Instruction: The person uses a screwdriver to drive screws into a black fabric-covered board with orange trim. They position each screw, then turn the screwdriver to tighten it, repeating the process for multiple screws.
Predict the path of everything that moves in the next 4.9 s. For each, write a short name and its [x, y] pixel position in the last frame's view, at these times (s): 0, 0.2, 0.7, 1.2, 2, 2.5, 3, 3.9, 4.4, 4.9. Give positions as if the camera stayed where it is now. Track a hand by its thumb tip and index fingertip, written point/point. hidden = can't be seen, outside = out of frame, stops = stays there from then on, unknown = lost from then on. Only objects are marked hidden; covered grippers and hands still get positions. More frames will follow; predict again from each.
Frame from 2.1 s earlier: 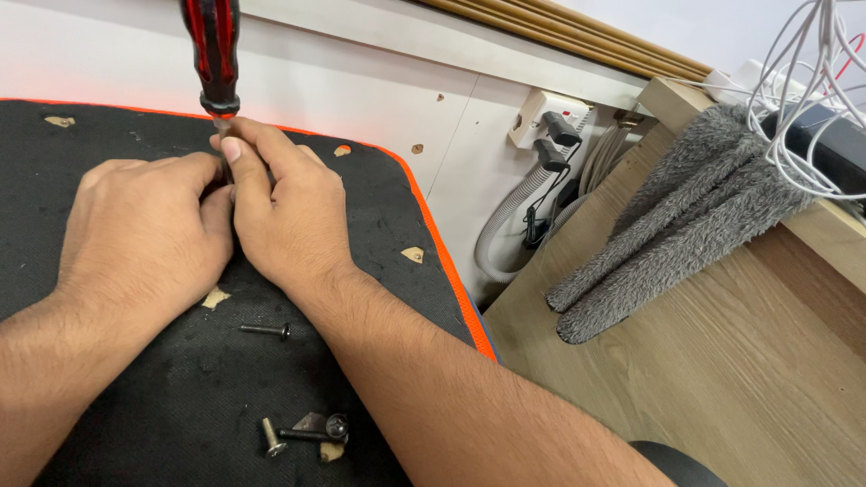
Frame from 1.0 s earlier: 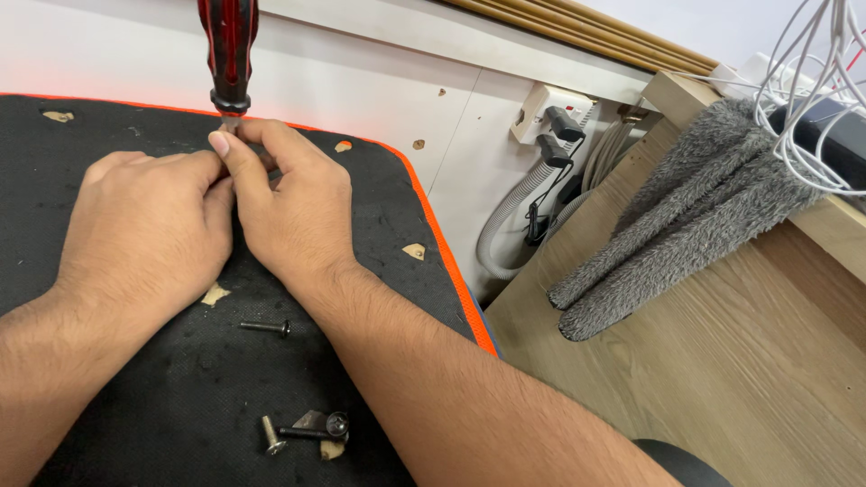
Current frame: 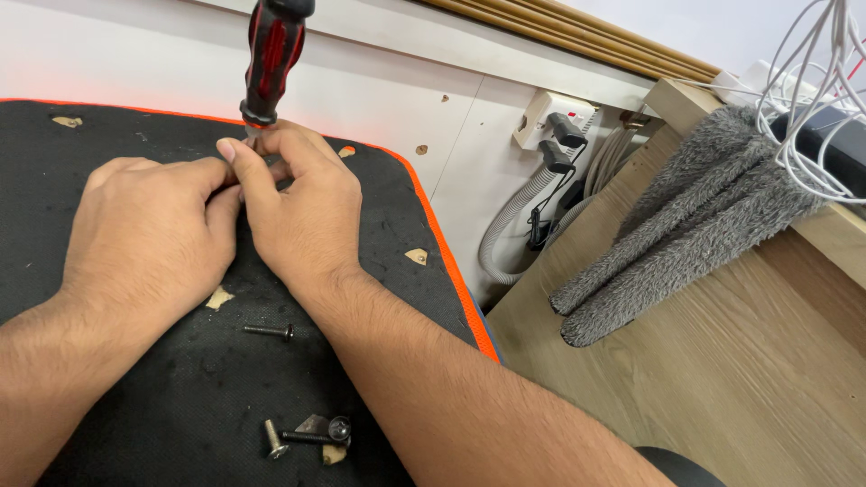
red and black screwdriver: [264, 88] [258, 86] [254, 86] [247, 80] [243, 76] [255, 84] [263, 86] [248, 201] [244, 195] [252, 198]
left hand: [239, 191]/[225, 208] [239, 191]/[222, 206] [237, 186]/[224, 213] [239, 191]/[228, 207] [240, 201]/[224, 202] [235, 209]/[217, 212] [232, 214]/[221, 222] [225, 214]/[214, 219] [228, 220]/[128, 144] [225, 225]/[149, 155]
right hand: [225, 152]/[250, 160] [228, 152]/[246, 156] [222, 152]/[238, 156] [225, 148]/[239, 153] [227, 150]/[238, 152] [227, 149]/[236, 158] [236, 147]/[238, 156] [267, 240]/[292, 248] [271, 239]/[293, 268] [280, 242]/[300, 270]

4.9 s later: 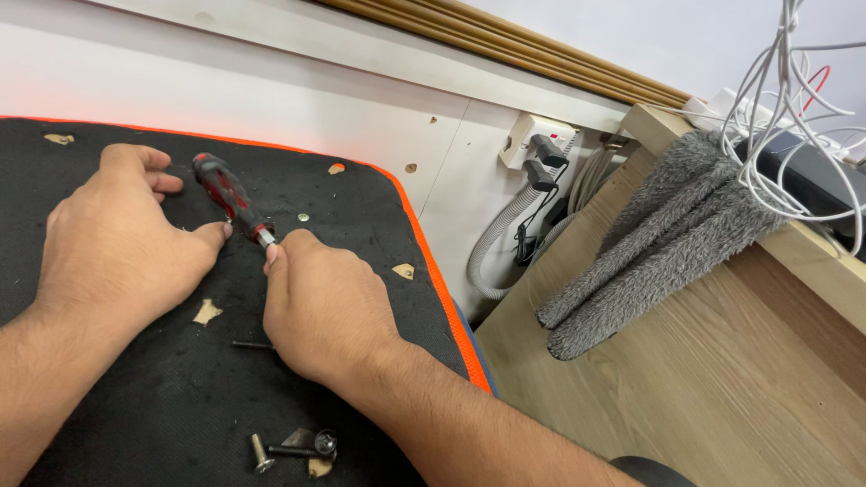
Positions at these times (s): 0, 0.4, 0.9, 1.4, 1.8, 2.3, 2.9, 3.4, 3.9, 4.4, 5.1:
red and black screwdriver: [245, 212] [252, 193] [245, 209] [248, 190] [236, 216] [240, 217] [241, 205] [334, 141] [269, 114] [265, 120] [261, 111]
left hand: [217, 238]/[142, 169] [218, 236]/[147, 172] [219, 235]/[150, 173] [217, 235]/[149, 173] [221, 232]/[147, 171] [218, 238]/[110, 147] [226, 230]/[209, 223] [233, 223]/[218, 216] [227, 225]/[212, 218] [225, 228]/[207, 229] [229, 217]/[213, 220]
right hand: [272, 255]/[291, 282] [278, 236]/[289, 260] [275, 245]/[287, 270] [277, 234]/[286, 251] [271, 253]/[287, 279] [268, 260]/[289, 277] [273, 244]/[285, 265] [302, 187]/[288, 188] [245, 163]/[236, 159] [240, 174]/[235, 175] [240, 170]/[247, 177]

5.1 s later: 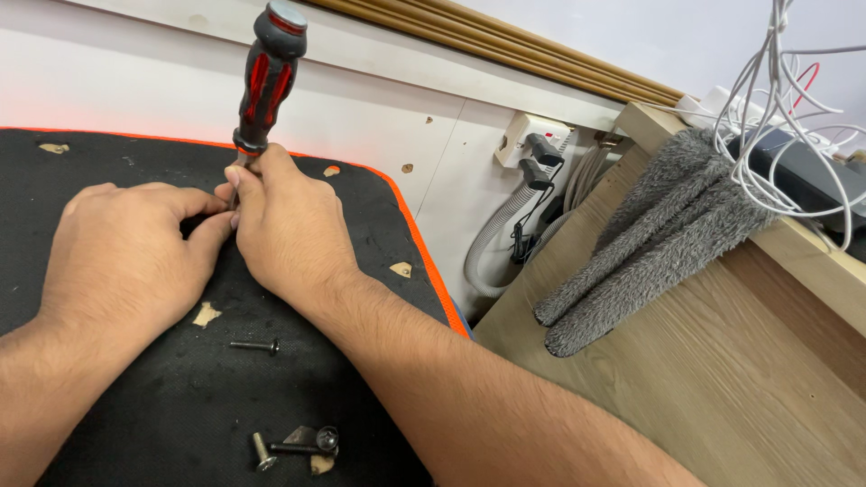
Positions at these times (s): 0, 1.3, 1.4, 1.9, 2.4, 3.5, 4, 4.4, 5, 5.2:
red and black screwdriver: [257, 115] [234, 106] [236, 106] [249, 112] [262, 117] [264, 122] [264, 128] [263, 130] [265, 129] [269, 134]
left hand: [226, 220]/[210, 223] [233, 212]/[223, 209] [228, 208]/[222, 212] [234, 211]/[224, 223] [235, 216]/[223, 219] [243, 211]/[231, 224] [244, 216]/[230, 237] stops
right hand: [237, 173]/[244, 180] [204, 144]/[247, 150] [202, 140]/[246, 132] [207, 140]/[247, 148] [221, 147]/[256, 150] [234, 158]/[256, 152] [218, 156]/[257, 162] [216, 154]/[257, 163] [220, 153]/[247, 139] [232, 160]/[235, 146]

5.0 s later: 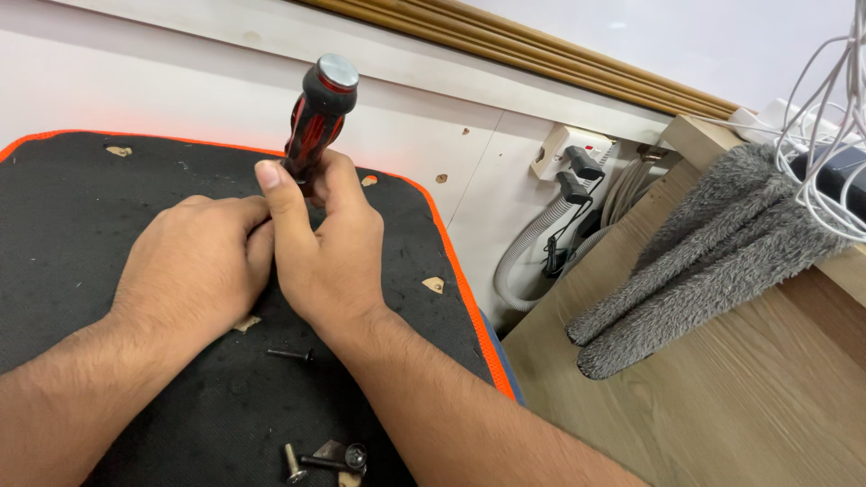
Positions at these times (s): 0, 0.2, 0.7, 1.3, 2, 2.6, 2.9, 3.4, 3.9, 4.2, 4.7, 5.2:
red and black screwdriver: [307, 143] [311, 149] [274, 131] [277, 162] [319, 158] [327, 162] [358, 152] [351, 158] [351, 162] [347, 160] [308, 149] [324, 145]
left hand: [277, 225]/[268, 249] [282, 226]/[268, 249] [270, 234]/[261, 241] [265, 235]/[268, 225] [260, 232]/[270, 226] [258, 233]/[265, 229] [257, 235]/[261, 228] [266, 240]/[266, 221] [258, 237]/[267, 224] [260, 237]/[266, 225] [259, 244]/[261, 229] [270, 223]/[267, 235]
right hand: [265, 167]/[289, 153] [276, 173]/[278, 159] [247, 158]/[263, 159] [285, 186]/[286, 212] [326, 181]/[306, 205] [329, 185]/[310, 207] [350, 171]/[342, 163] [315, 161]/[319, 141] [316, 169]/[315, 149] [313, 167]/[312, 147] [275, 173]/[274, 156] [276, 154]/[294, 134]

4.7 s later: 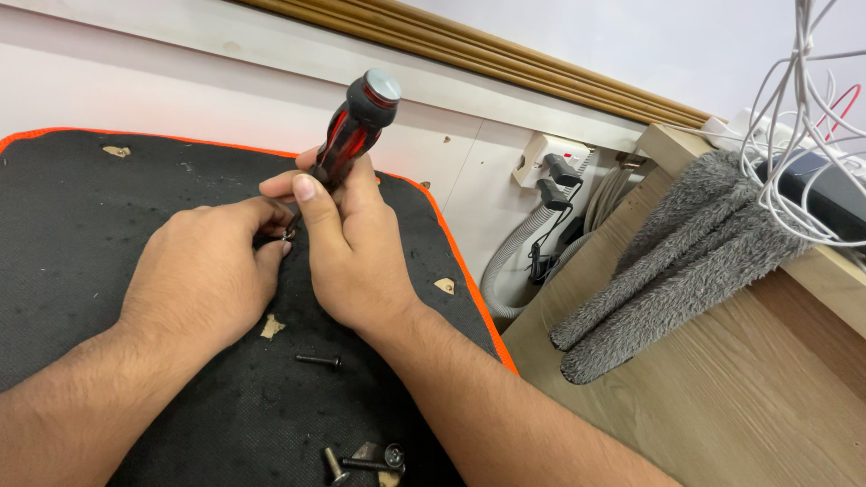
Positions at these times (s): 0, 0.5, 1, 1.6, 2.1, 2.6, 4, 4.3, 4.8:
red and black screwdriver: [337, 157] [353, 153] [326, 146] [333, 147] [340, 150] [341, 143] [316, 152] [318, 152] [321, 159]
left hand: [282, 249]/[283, 234] [295, 229]/[289, 241] [293, 230]/[285, 242] [298, 231]/[287, 237] [297, 220]/[289, 229] [298, 225]/[292, 222] [301, 259]/[277, 211] [300, 259]/[276, 211] [301, 260]/[278, 218]
right hand: [307, 181]/[303, 164] [311, 163]/[322, 143] [287, 172]/[316, 174] [289, 174]/[317, 181] [305, 168]/[305, 146] [337, 135]/[402, 48] [305, 91]/[360, 83] [293, 90]/[340, 81] [297, 109]/[337, 87]

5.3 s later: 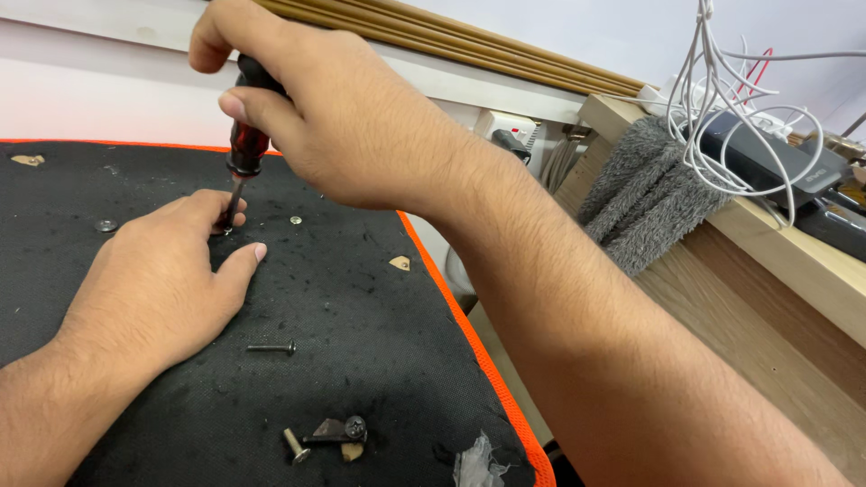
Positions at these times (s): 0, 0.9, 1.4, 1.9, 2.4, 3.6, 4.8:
right hand: [229, 90]/[219, 61] [203, 85]/[296, 98] [200, 74]/[273, 55] [229, 101]/[272, 77] [233, 106]/[208, 34] [225, 81]/[264, 37] [240, 81]/[295, 69]

